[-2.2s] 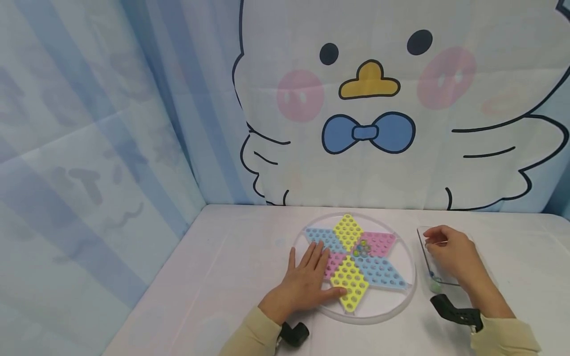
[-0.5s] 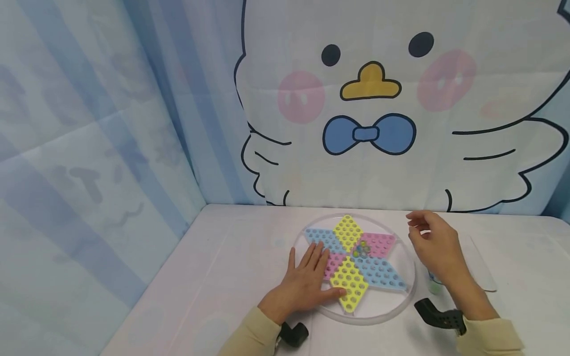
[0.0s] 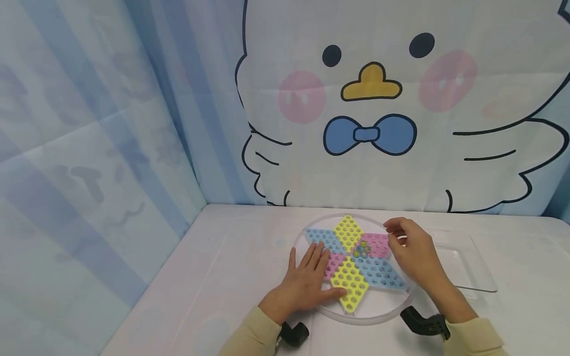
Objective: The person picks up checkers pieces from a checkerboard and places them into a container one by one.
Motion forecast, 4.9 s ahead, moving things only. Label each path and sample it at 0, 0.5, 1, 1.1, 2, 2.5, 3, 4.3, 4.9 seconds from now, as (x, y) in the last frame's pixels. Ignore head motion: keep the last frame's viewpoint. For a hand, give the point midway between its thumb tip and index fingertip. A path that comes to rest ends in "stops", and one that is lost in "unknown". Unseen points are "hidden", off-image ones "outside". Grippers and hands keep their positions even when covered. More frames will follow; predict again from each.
clear green glass marble: (368, 249) (368, 249) (368, 249) (368, 249) (365, 248) (366, 247) (371, 243) (394, 224) (412, 223)
right hand: (388, 229) (375, 236) (372, 240) (371, 242) (367, 245) (368, 243) (373, 238) (396, 222) (413, 219)

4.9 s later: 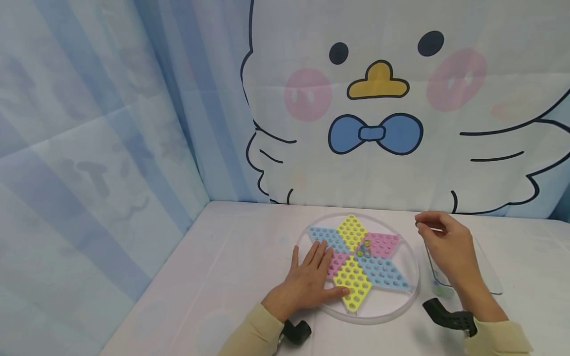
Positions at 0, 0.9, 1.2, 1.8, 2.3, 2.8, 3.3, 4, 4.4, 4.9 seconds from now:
clear green glass marble: (417, 223) (433, 232) (435, 235) (434, 242) (430, 248) hidden hidden hidden hidden hidden
right hand: (418, 220) (434, 226) (436, 230) (434, 239) (431, 244) (430, 252) (431, 241) (410, 227) (388, 233) (374, 241)

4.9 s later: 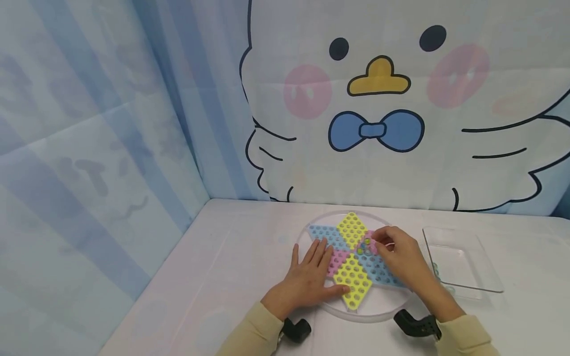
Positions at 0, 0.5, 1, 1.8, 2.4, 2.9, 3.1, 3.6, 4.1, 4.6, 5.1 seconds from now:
clear teal glass marble: (368, 252) (368, 252) (368, 252) (367, 250) (367, 249) (375, 242) (379, 239) (392, 231) (406, 226) (419, 226) (427, 231)
right hand: (375, 239) (370, 244) (368, 247) (367, 248) (368, 247) (376, 238) (380, 236) (393, 227) (407, 221) (420, 220) (427, 225)

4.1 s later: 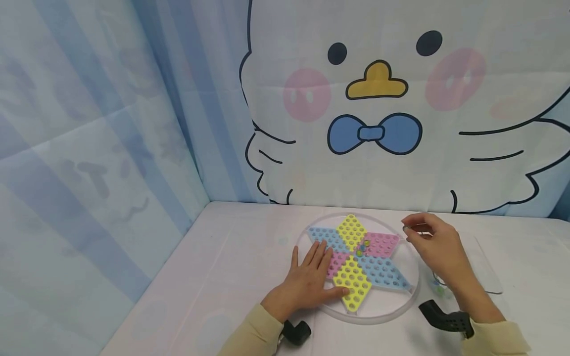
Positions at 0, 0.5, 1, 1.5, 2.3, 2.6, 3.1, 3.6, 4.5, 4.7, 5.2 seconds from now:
clear teal glass marble: (404, 227) (417, 227) (425, 233) (433, 242) (431, 252) (432, 255) (435, 260) (437, 266) stops
right hand: (406, 223) (418, 222) (425, 227) (431, 237) (433, 250) (434, 253) (436, 255) (432, 235) (384, 233) (377, 234) (369, 236)

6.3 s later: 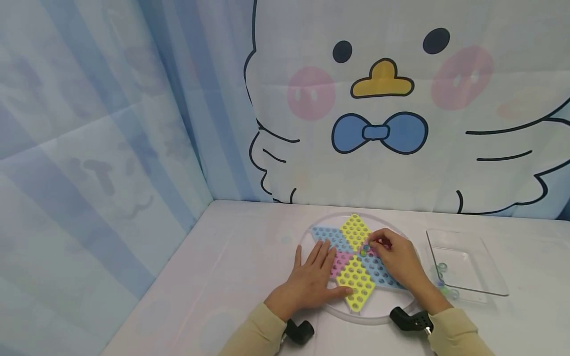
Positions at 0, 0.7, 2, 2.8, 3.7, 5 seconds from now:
yellow glass marble: (370, 242) (381, 236) (428, 232) (440, 243) (436, 254) hidden
right hand: (372, 240) (382, 233) (429, 224) (439, 237) (437, 252) (423, 225)

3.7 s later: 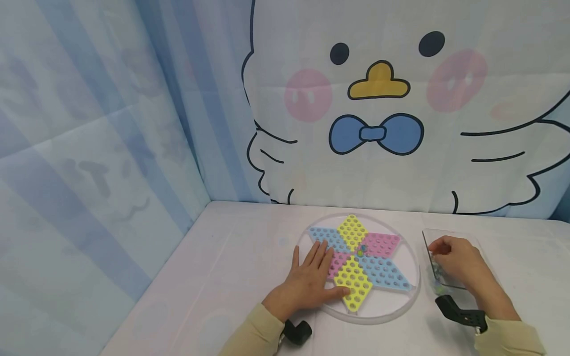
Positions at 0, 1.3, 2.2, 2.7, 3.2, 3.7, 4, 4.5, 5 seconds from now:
right hand: (433, 252) (419, 225) (386, 232) (379, 235) (367, 240) (363, 246) (363, 246) (363, 245) (368, 241)

